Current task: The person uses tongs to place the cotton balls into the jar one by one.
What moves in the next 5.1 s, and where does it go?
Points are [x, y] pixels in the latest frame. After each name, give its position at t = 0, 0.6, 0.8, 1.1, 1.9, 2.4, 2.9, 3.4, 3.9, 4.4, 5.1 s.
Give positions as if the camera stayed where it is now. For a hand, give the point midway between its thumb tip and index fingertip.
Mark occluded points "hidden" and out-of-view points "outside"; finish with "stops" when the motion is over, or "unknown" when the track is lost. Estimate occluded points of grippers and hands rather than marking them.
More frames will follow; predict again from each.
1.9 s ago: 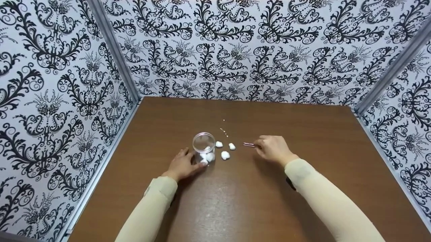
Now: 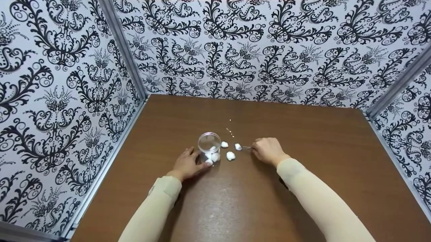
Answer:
small metal tongs: [246, 148] [251, 147] [252, 146] [253, 147] [248, 141] [236, 134] [225, 138] [228, 136] [241, 139] [242, 141] [238, 144]
white cotton ball: [238, 147] [241, 146] [242, 146] [243, 146] [237, 141] [224, 133] [214, 138] hidden hidden hidden hidden
right hand: [256, 152] [260, 150] [262, 150] [262, 150] [258, 145] [245, 137] [234, 141] [237, 140] [250, 142] [251, 145] [247, 146]

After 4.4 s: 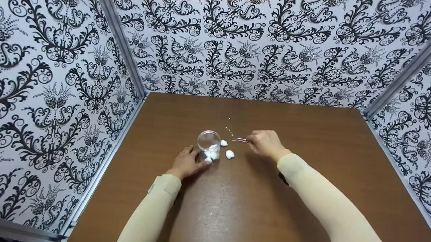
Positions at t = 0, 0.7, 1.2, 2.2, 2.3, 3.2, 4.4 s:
white cotton ball: [224, 143] [224, 143] [224, 143] [224, 143] [224, 143] [224, 143] [229, 134]

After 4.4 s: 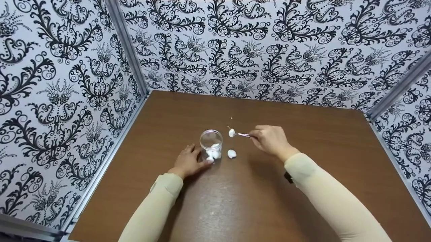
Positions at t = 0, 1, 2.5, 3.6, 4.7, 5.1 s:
small metal tongs: [243, 135] [224, 139] [242, 152] [244, 151] [244, 135] [231, 133]
white cotton ball: [232, 154] [232, 154] [232, 154] [234, 152] [233, 135] [220, 134]
right hand: [252, 138] [234, 142] [253, 155] [252, 154] [252, 138] [239, 136]

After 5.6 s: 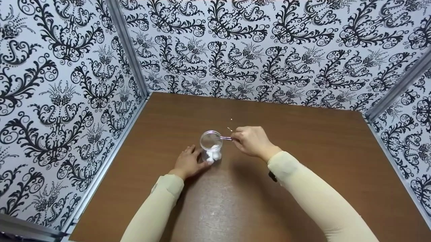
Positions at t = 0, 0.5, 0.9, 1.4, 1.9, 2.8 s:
small metal tongs: [225, 138] [233, 136] [249, 143] [251, 154] [248, 156] [247, 160]
right hand: [234, 141] [242, 140] [258, 148] [260, 159] [257, 163] [257, 168]

